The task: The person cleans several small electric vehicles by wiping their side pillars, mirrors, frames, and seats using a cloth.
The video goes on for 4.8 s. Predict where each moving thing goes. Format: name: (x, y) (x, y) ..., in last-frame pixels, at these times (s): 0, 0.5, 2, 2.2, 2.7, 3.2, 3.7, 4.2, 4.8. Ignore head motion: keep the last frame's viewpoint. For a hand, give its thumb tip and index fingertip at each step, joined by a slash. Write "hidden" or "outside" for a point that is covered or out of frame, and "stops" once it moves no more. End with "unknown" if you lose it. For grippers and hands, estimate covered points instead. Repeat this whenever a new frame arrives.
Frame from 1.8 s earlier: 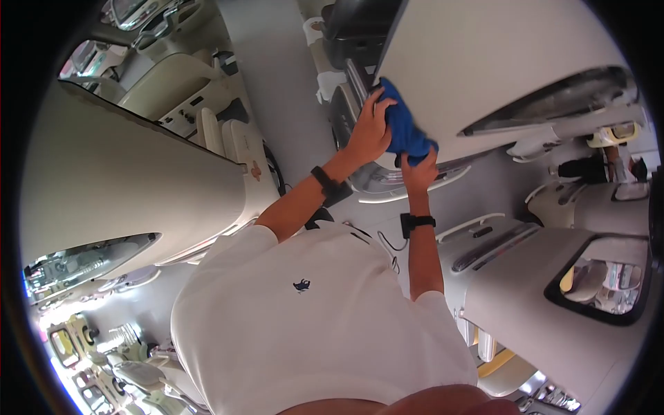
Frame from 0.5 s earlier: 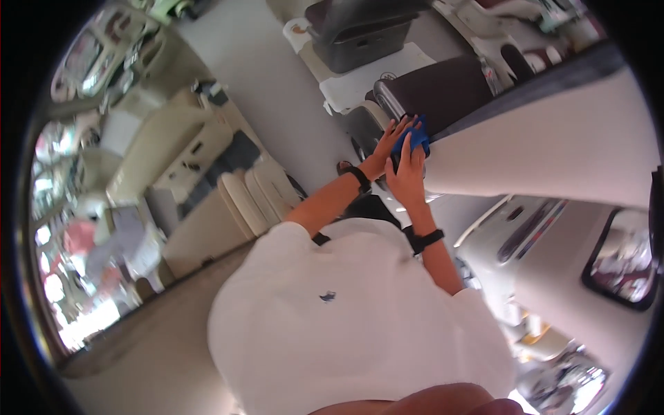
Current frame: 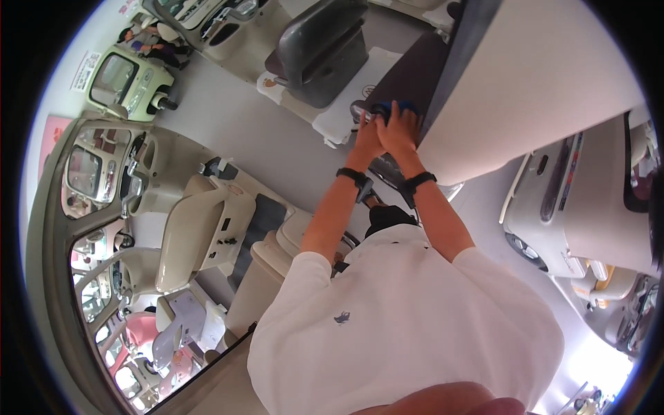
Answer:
blue and gray cleaning cloth: (392, 110) (375, 104) (364, 117) (365, 118) (352, 121) (314, 50) (301, 25) (326, 7) (317, 18)
left hand: (391, 140)/(388, 119) (373, 119)/(373, 107) (363, 144)/(363, 136) (365, 143)/(368, 133) (350, 133)/(351, 130) (311, 72)/(310, 65) (304, 50)/(298, 32) (323, 20)/(316, 15) (308, 28)/(308, 24)
right hand: (377, 119)/(397, 102) (373, 105)/(385, 105) (366, 129)/(373, 106) (359, 123)/(368, 106) (353, 127)/(361, 114) (320, 61)/(316, 42) (300, 40)/(299, 25) (334, 10)/(326, 2) (327, 18)/(319, 10)

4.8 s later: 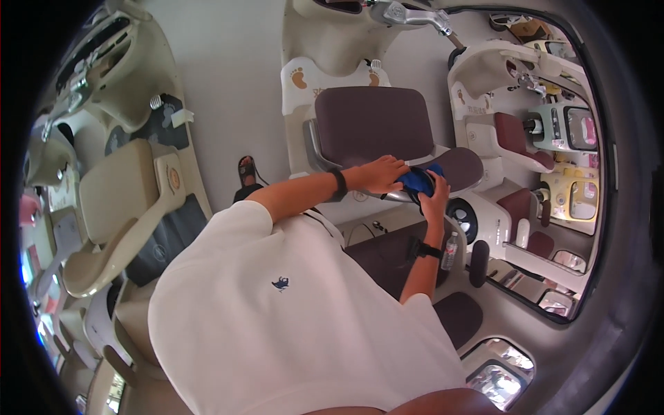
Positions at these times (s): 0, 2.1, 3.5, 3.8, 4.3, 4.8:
blue and gray cleaning cloth: (419, 181) (377, 133) outside outside outside outside
right hand: (422, 192)/(430, 172) (377, 144)/(390, 135) outside outside outside outside

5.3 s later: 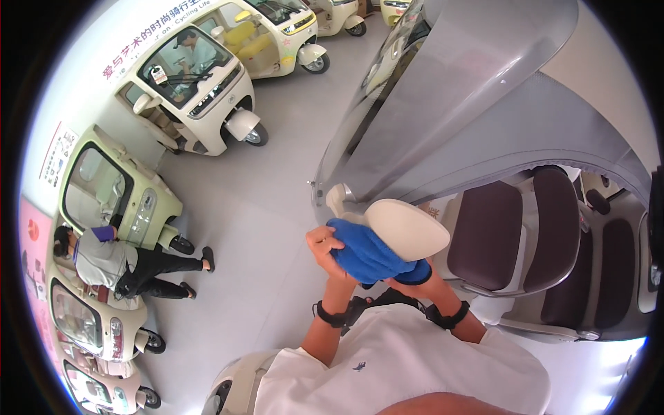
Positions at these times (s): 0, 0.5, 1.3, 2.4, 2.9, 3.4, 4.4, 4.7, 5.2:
blue and gray cleaning cloth: (373, 257) (363, 258) (385, 271) (371, 231) (445, 219) (475, 270) (559, 256) (551, 261) (560, 258)
left hand: (353, 239)/(337, 245) (359, 247)/(334, 240) (374, 287)/(368, 261) unknown
right hand: (386, 281)/(392, 245) (376, 284)/(375, 255) (394, 291)/(396, 277) (396, 270)/(389, 257) (425, 245)/(442, 217) (484, 265)/(488, 257) (561, 253)/(567, 256) (547, 270)/(552, 270) (555, 268)/(555, 268)

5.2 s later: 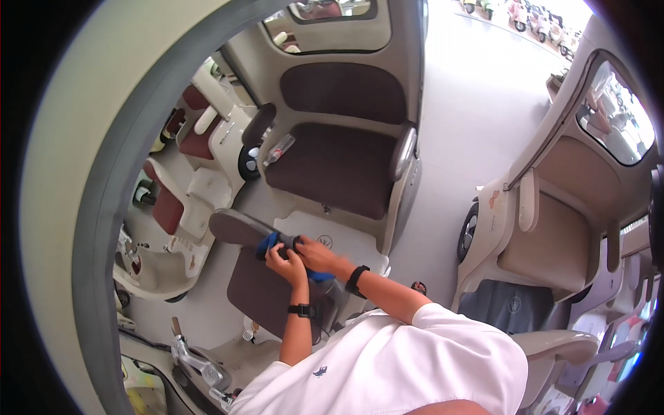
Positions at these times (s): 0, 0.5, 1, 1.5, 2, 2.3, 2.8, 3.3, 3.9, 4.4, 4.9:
blue and gray cleaning cloth: (284, 249) (429, 201) (533, 204) (534, 192) (548, 186) (567, 115) (558, 140) (558, 97) (547, 129) (547, 137) (556, 109)
left hand: (287, 249)/(283, 243) (428, 196)/(428, 182) (524, 218)/(527, 211) (526, 202)/(530, 197) (534, 187)/(539, 179) (556, 115)/(555, 101) (548, 144)/(551, 134) (557, 111)/(563, 108) (545, 134)/(548, 133) (547, 143)/(550, 147) (558, 127)/(562, 132)
right hand: (296, 256)/(298, 251) (426, 220)/(428, 210) (526, 216)/(543, 207) (527, 200)/(538, 196) (531, 186)/(547, 184) (553, 128)/(576, 124) (548, 148)/(567, 148) (535, 110)/(545, 96) (528, 121)/(531, 116) (533, 122)/(537, 118) (544, 91)/(548, 85)

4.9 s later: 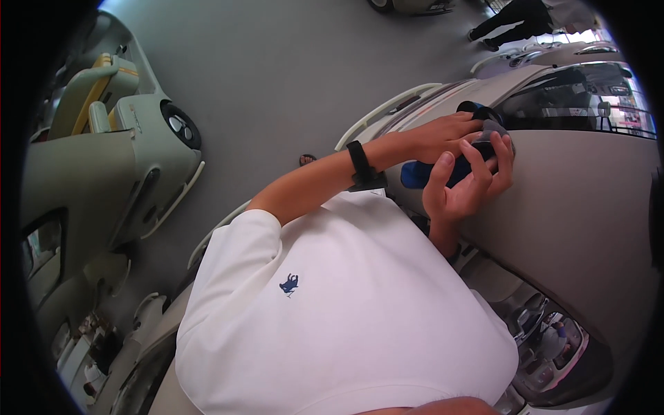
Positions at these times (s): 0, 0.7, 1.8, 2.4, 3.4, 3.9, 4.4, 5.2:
blue and gray cleaning cloth: (472, 150) (484, 122) (311, 72) (174, 79) (93, 194) (60, 187) (76, 206) (83, 212)
left hand: (471, 153)/(476, 146) (477, 142)/(479, 132) (304, 65)/(298, 68) (162, 88)/(164, 82) (94, 199)/(89, 204) (76, 194)/(71, 197) (82, 211)/(80, 209) (102, 210)/(89, 207)
right hand: (449, 152)/(465, 141) (452, 116)/(453, 109) (329, 79)/(321, 71) (195, 81)/(182, 73) (108, 166)/(94, 178) (62, 169)/(51, 178) (84, 211)/(74, 215) (95, 212)/(83, 213)

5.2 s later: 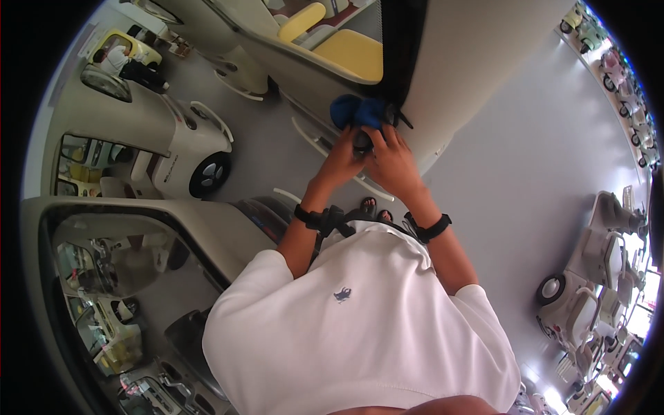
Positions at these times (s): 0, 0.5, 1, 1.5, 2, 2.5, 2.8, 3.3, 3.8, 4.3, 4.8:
blue and gray cleaning cloth: (363, 116) (373, 121) (314, 83) (358, 104) (326, 93) (383, 119) (436, 145) (502, 334) outside outside outside
left hand: (368, 154)/(367, 123) (372, 158)/(376, 125) (313, 115)/(308, 85) (333, 129)/(353, 113) (309, 114)/(322, 105) (367, 156)/(385, 140) (416, 173)/(430, 165) (492, 316)/(504, 317) outside outside outside
right hand: (371, 157)/(368, 129) (375, 160)/(373, 135) (317, 122)/(316, 96) (332, 142)/(339, 107) (316, 123)/(314, 91) (354, 131)/(357, 110) (433, 165)/(437, 154) (505, 345)/(514, 347) outside outside outside

